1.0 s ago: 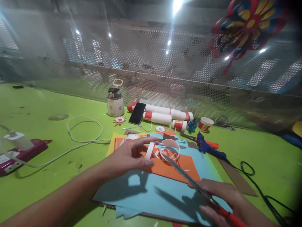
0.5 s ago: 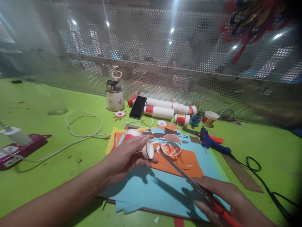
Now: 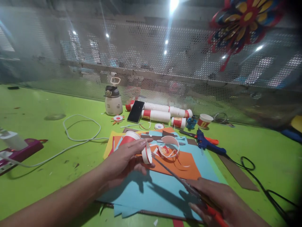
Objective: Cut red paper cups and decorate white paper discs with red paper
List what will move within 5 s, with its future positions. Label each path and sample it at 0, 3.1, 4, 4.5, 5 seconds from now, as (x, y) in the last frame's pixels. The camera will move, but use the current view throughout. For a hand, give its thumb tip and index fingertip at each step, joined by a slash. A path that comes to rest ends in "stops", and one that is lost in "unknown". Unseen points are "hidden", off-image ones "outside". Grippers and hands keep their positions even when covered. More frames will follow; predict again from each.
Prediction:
scissors with red and yellow handles: (196, 192) (202, 195) (193, 183) (195, 170) (194, 170)
white paper cup-bottom disc: (147, 154) (151, 159) (148, 159) (154, 178) (155, 180)
left hand: (147, 142)/(153, 140) (155, 162)/(161, 147) (155, 165)/(153, 144) (165, 189)/(150, 178) (165, 193)/(152, 181)
right hand: (188, 202)/(187, 203) (205, 217)/(192, 192) (197, 196)/(190, 183) (201, 176)/(194, 169) (205, 172)/(196, 161)

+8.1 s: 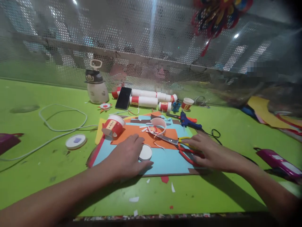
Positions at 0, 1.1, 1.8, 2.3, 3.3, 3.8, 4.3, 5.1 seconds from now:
white paper cup-bottom disc: (145, 153) (146, 143) (147, 155) (146, 155) (147, 156) stops
cut-open red and white paper cup wall: (157, 127) (157, 127) (157, 127) (157, 127) (157, 127) (157, 127) (157, 127) (152, 118)
left hand: (150, 162)/(144, 148) (150, 149)/(150, 139) (148, 163)/(149, 155) (150, 166)/(149, 152) (149, 164)/(149, 155) (151, 165)/(148, 158) (152, 159)/(150, 148) (145, 126)/(146, 128)

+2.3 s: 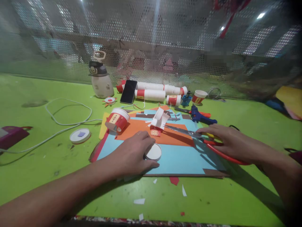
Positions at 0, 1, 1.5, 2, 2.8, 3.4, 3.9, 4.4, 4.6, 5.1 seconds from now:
scissors with red and yellow handles: (196, 135) (196, 138) (194, 140) (193, 141) (193, 135) (192, 139) stops
cut-open red and white paper cup wall: (159, 120) (159, 120) (159, 120) (159, 120) (156, 112) (153, 122) stops
small red paper scrap: (174, 181) (174, 181) (174, 181) (174, 181) (174, 181) (174, 181) (174, 181) (173, 183) (174, 191) (172, 190)
left hand: (157, 165)/(156, 149) (156, 163)/(156, 152) (159, 164)/(155, 156) (159, 158)/(157, 145) (151, 120)/(153, 123) (148, 128)/(149, 130) (149, 129)/(149, 131) (149, 129)/(148, 132) (150, 130)/(148, 133) (153, 132)/(151, 128)
right hand: (205, 143)/(196, 134) (202, 144)/(194, 136) (206, 146)/(196, 140) (206, 150)/(196, 141) (201, 141)/(196, 136) (195, 164)/(191, 160) (181, 188)/(184, 194) (174, 201)/(172, 192) (183, 210)/(173, 196) (182, 202)/(182, 209)

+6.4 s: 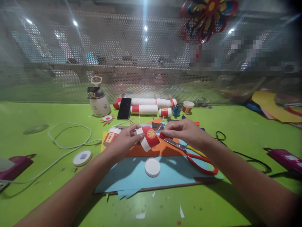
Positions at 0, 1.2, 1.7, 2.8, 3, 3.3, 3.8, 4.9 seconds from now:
cut-open red and white paper cup wall: (149, 137) (150, 138) (149, 137) (155, 128) (155, 129) (148, 128) (152, 137) (150, 135)
small red paper scrap: (162, 136) (161, 132) (159, 139) (163, 124) (161, 129) (154, 137) (154, 136) (154, 139)
left hand: (149, 134)/(146, 132) (145, 130)/(144, 129) (140, 125)/(143, 124) (155, 144)/(157, 142) (155, 148)/(161, 135) (146, 127)/(152, 122) (154, 134)/(157, 130) (156, 137)/(156, 127)
right hand: (162, 133)/(167, 139) (162, 135)/(166, 137) (157, 139)/(160, 141) (165, 122)/(166, 126) (163, 127)/(165, 131) (159, 139)/(160, 141) (157, 133)/(161, 137) (159, 128)/(162, 133)

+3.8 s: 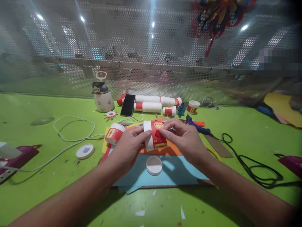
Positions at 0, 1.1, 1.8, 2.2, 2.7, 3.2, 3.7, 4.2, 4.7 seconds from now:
left hand: (157, 131)/(161, 128) (160, 135)/(160, 125) (161, 134)/(161, 125) (160, 136)/(160, 127) (163, 137)/(163, 129) (163, 137)/(163, 130) (162, 136)/(164, 130) (158, 133)/(161, 131) (160, 138)/(163, 134)
right hand: (161, 131)/(164, 135) (163, 126)/(166, 131) (158, 133)/(160, 135) (158, 134)/(161, 136) (162, 130)/(163, 140) (159, 135)/(165, 142) stops

